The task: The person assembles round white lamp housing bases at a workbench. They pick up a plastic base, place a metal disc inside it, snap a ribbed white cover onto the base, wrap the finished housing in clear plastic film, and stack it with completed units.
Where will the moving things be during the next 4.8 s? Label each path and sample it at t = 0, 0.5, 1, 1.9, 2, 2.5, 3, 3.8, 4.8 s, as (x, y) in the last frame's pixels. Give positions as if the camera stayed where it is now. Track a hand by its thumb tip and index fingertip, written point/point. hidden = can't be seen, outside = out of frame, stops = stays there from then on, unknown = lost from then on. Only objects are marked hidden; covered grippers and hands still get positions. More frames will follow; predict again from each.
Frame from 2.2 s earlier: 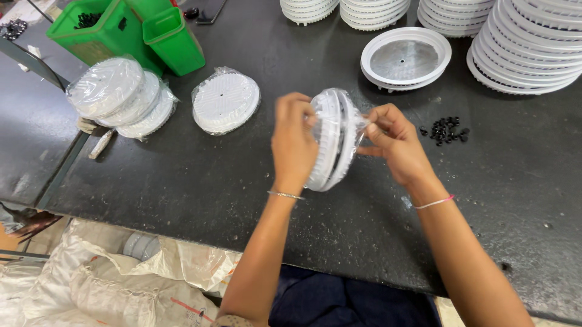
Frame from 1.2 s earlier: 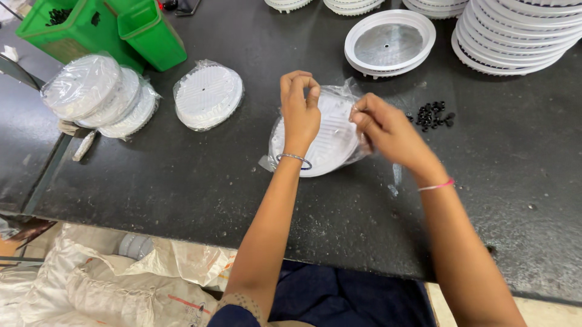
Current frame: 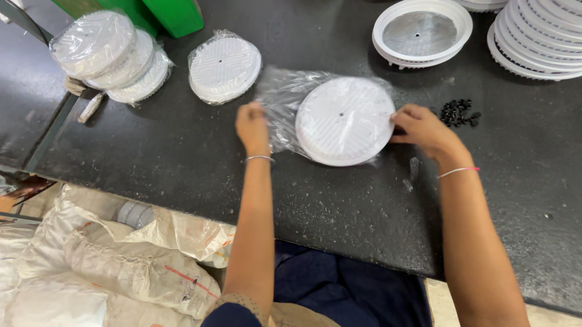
white ribbed lamp housing: (345, 119) (364, 109) (373, 109) (378, 120) (378, 121) (370, 116) (362, 115) (358, 133) (361, 131)
white ribbed lamp housing: (345, 158) (367, 147) (377, 148) (364, 162) (364, 162) (359, 158) (356, 155) (353, 174) (350, 174)
clear plastic bag: (305, 114) (271, 139) (134, 217) hidden hidden hidden hidden hidden hidden
left hand: (257, 101)/(260, 103) (262, 156)/(240, 126) (129, 230)/(123, 220) (219, 197)/(218, 197) (219, 199)/(217, 199) (208, 220)/(206, 222) (269, 188)/(278, 189) (309, 110)/(308, 97) (316, 106)/(316, 107)
right hand: (395, 115)/(391, 120) (415, 107)/(410, 112) (426, 106)/(422, 110) (437, 120)/(430, 125) (437, 119)/(429, 125) (424, 115)/(420, 123) (415, 114)/(411, 118) (406, 160)/(407, 167) (493, 103)/(489, 100)

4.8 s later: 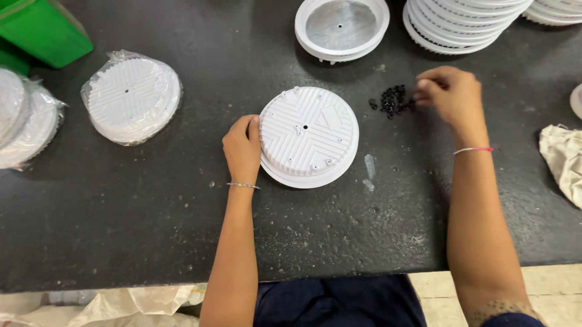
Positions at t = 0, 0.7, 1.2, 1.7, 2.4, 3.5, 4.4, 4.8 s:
white ribbed lamp housing: (307, 134) (308, 135) (321, 135) (324, 134) (326, 134) (328, 132) (327, 133) (325, 136)
white ribbed lamp housing: (307, 181) (301, 182) (276, 193) (268, 196) (268, 196) (244, 210) (247, 202) (270, 182)
small black grommet: hidden (414, 100) (319, 123) (323, 129) (323, 129) (326, 126) (330, 126) (327, 132)
left hand: (255, 118)/(255, 118) (256, 124)/(259, 116) (269, 121)/(271, 114) (273, 120)/(276, 114) (274, 120)/(277, 115) (277, 118)/(282, 113) (275, 119)/(279, 114) (272, 123)/(276, 117)
right hand: (421, 83)/(417, 80) (419, 103)/(417, 89) (326, 128)/(318, 116) (327, 135)/(317, 123) (327, 119)/(321, 105) (331, 131)/(324, 123) (333, 129)/(311, 83) (330, 133)/(306, 87)

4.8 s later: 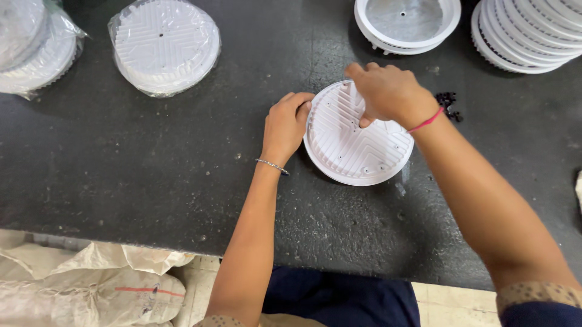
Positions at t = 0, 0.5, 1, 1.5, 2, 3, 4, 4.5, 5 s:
white ribbed lamp housing: (359, 130) (357, 125) (331, 110) (358, 114) (369, 79) (358, 99) (358, 99) stops
white ribbed lamp housing: (357, 181) (365, 186) (362, 165) (364, 176) stops
small black grommet: (361, 125) (359, 120) (325, 103) (356, 107) (367, 85) (352, 100) (353, 101) (347, 103) (347, 103)
left hand: (307, 104)/(311, 99) (303, 104)/(303, 104) (275, 90)/(277, 85) (308, 98)/(295, 93) (305, 88)/(296, 61) (258, 81)/(305, 53) (251, 81)/(305, 53) (254, 78)/(297, 55) (262, 80)/(297, 53)
right hand: (364, 127)/(349, 74) (410, 96)/(414, 84) (395, 109)/(380, 111) (410, 105)/(398, 110) (425, 85)/(409, 79) (469, 75)/(399, 52) (475, 79)/(401, 53) (480, 78)/(396, 52) (481, 78)/(396, 52)

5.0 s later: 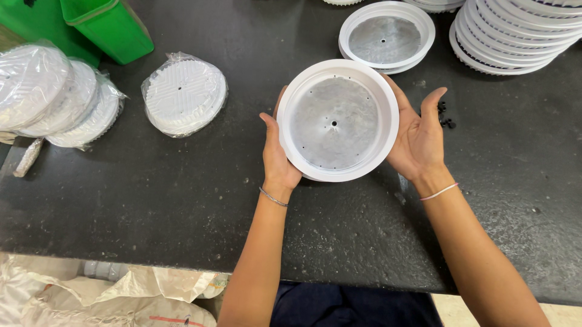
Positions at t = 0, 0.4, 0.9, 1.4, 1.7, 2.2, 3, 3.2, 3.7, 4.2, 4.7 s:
white ribbed lamp housing: (337, 121) (318, 112) (317, 108) (391, 15) (393, 22) (390, 31) (386, 36) stops
white ribbed lamp housing: (323, 179) (323, 179) (323, 179) (323, 179) (323, 179) (323, 179) (323, 179) (308, 140) (330, 124) (338, 124) (356, 117)
small black grommet: (334, 124) (316, 115) (316, 111) (388, 21) (390, 26) (388, 35) stops
left hand: (259, 114)/(289, 88) (245, 115)/(269, 87) (245, 116)/(269, 87) (231, 113)/(257, 88) (226, 114)/(253, 89) (227, 114)/(255, 90) (265, 116)/(276, 121) (268, 113)/(285, 119) (276, 123)/(283, 103) (290, 123)/(286, 98) (273, 116)/(282, 111)
right hand: (449, 87)/(374, 75) (403, 94)/(383, 89) (364, 125)/(356, 126) (416, 29)/(408, 39) (416, 31)/(413, 41) (418, 38)/(422, 48) (393, 117)/(382, 126) (385, 128)/(376, 126) (383, 133)/(378, 117) (383, 133)/(378, 116) (396, 118)/(391, 105)

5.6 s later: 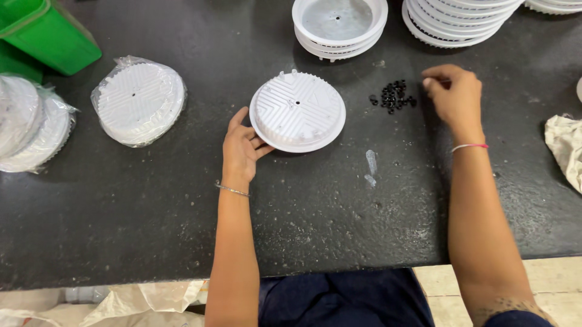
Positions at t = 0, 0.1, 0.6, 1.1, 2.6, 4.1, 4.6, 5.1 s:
white ribbed lamp housing: (297, 111) (300, 116) (306, 137) (312, 137) (316, 135) outside outside (338, 3)
small black grommet: hidden hidden (413, 101) (326, 118) (317, 131) hidden (342, 5) (340, 6)
left hand: (248, 126)/(251, 110) (246, 116)/(257, 115) (261, 120)/(262, 121) (275, 120)/(272, 129) (279, 118)/(276, 127) (221, 100)/(191, 86) (195, 108)/(166, 107) (174, 124)/(136, 134)
right hand: (430, 82)/(430, 72) (425, 91)/(425, 80) (420, 107)/(424, 95) (337, 122)/(332, 110) (322, 133)/(306, 84) (349, 4)/outside (348, 33)/(348, 26) (344, 43)/(340, 27)

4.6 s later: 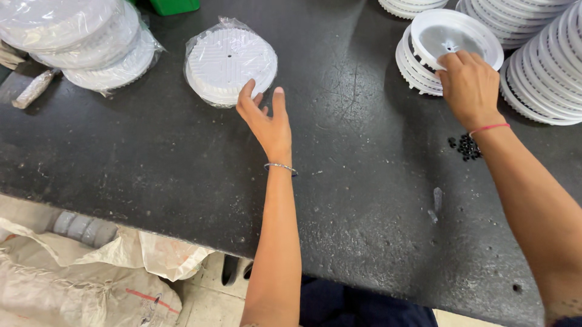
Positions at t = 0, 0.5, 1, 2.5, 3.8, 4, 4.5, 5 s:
plastic-wrapped pair of white housings: (231, 64) (231, 64) (231, 63) (349, 131) (389, 134) (399, 139) (408, 145) (377, 121)
left hand: (279, 91)/(252, 80) (248, 98)/(211, 95) (233, 99)/(213, 99) (405, 130)/(396, 98) (395, 95)/(391, 89) (405, 103)/(399, 100) (425, 138)/(427, 127) (345, 73)/(347, 72)
right hand: (440, 74)/(444, 68) (436, 82)/(439, 68) (412, 139)/(411, 126) (400, 139)/(392, 130) (399, 143)/(413, 113) (410, 139)/(422, 126) (431, 136)/(438, 131) (412, 128)/(413, 128)

